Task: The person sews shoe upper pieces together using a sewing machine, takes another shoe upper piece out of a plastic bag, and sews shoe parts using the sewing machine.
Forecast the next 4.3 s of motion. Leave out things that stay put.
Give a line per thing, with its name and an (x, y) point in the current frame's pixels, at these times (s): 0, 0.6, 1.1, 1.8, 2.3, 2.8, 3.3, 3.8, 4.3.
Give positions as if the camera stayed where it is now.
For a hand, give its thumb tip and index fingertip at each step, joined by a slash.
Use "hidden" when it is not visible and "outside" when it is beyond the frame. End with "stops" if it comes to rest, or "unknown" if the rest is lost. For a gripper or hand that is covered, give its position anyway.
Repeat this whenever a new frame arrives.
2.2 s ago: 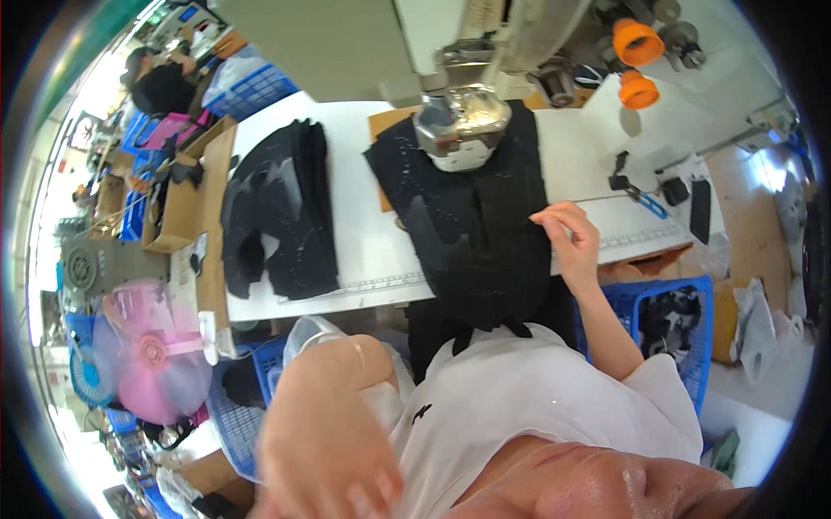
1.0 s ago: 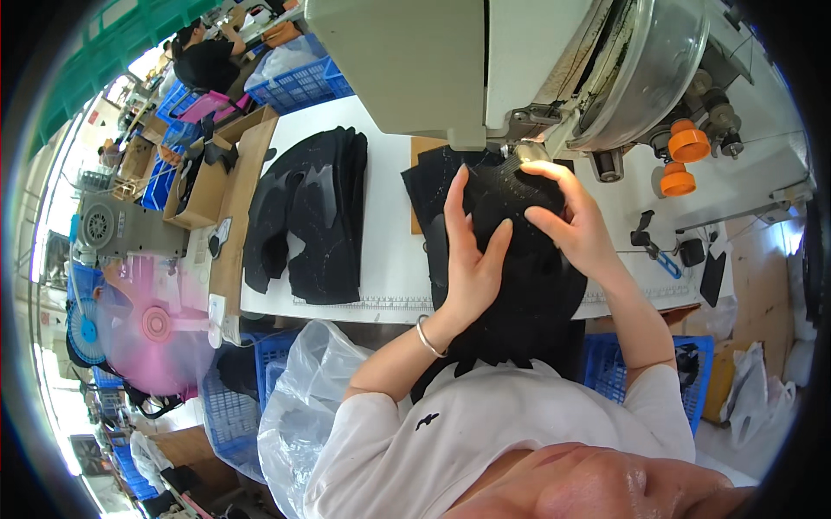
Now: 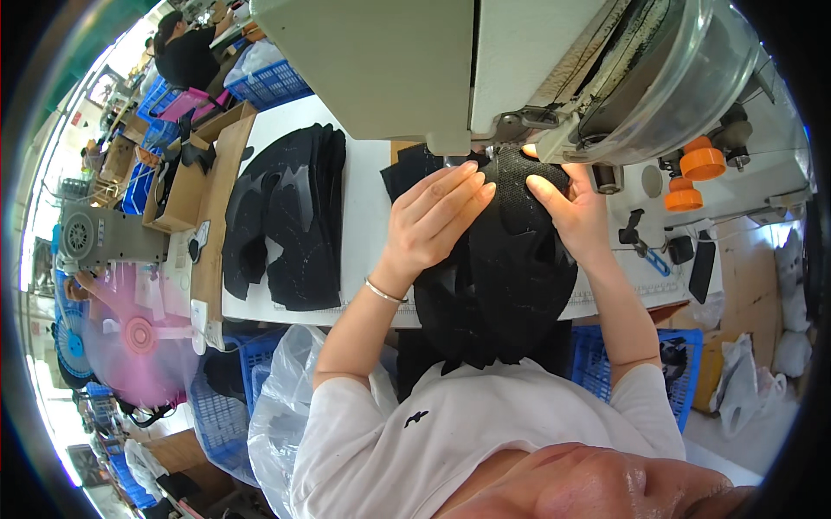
black mesh shoe upper piece: (512, 257) (514, 254) (516, 253) (536, 241) (547, 215) (535, 188) (541, 176) (523, 191) (527, 183)
left hand: (474, 200)/(487, 188) (471, 204)/(488, 193) (472, 219)/(487, 207) (495, 227)/(509, 201) (534, 236)/(521, 187) (505, 217)/(505, 184) (467, 186)/(479, 165) (471, 188)/(470, 157) (477, 205)/(496, 180)
right hand: (528, 180)/(538, 181) (532, 175)/(545, 178) (534, 171)/(547, 179) (538, 164)/(550, 140) (567, 141)/(562, 129) (549, 165)/(558, 147) (537, 190)/(532, 180) (527, 188)/(535, 165) (536, 156)/(545, 146)

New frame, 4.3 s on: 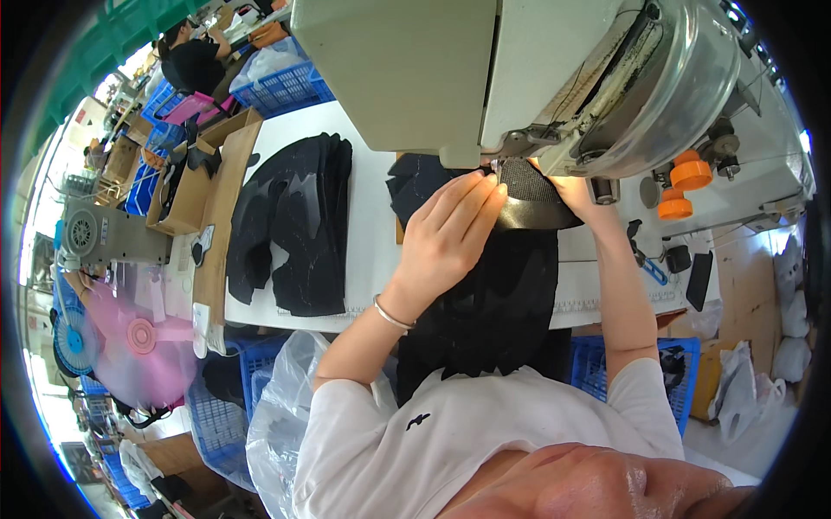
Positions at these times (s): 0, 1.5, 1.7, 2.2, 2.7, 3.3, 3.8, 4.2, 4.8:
black mesh shoe upper piece: (527, 195) (529, 185) (532, 186) (531, 200) (522, 204) (512, 237) (501, 233) (500, 221) (500, 209)
left hand: (480, 215)/(498, 193) (499, 211)/(514, 192) (497, 209)/(512, 190) (491, 211)/(509, 195) (488, 216)/(509, 202) (479, 224)/(494, 212) (469, 204)/(487, 190) (463, 184)/(475, 171) (423, 149)/(419, 138)
right hand: (537, 169)/(545, 159) (550, 169)/(552, 162) (554, 171)/(562, 153) (550, 190)/(550, 181) (534, 225)/(533, 206) (513, 257)/(510, 243) (509, 232)/(503, 220) (511, 203)/(503, 191) (538, 196)/(532, 181)

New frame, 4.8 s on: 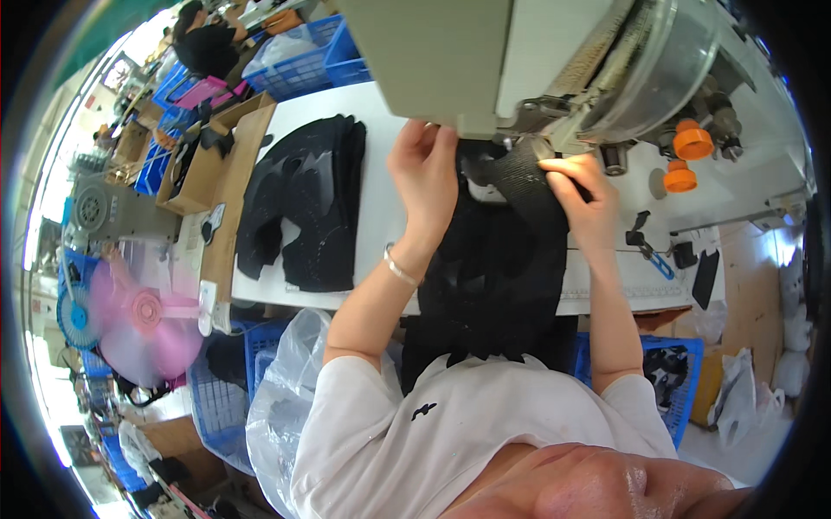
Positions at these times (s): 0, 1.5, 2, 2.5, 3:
black mesh shoe upper piece: (517, 184) (301, 185) stops
black mesh shoe upper piece: (483, 266) (528, 241) stops
left hand: (443, 127)/(439, 116) (475, 197)/(483, 168) (486, 192)/(503, 172) (489, 190)/(504, 169) (487, 214)/(496, 201)

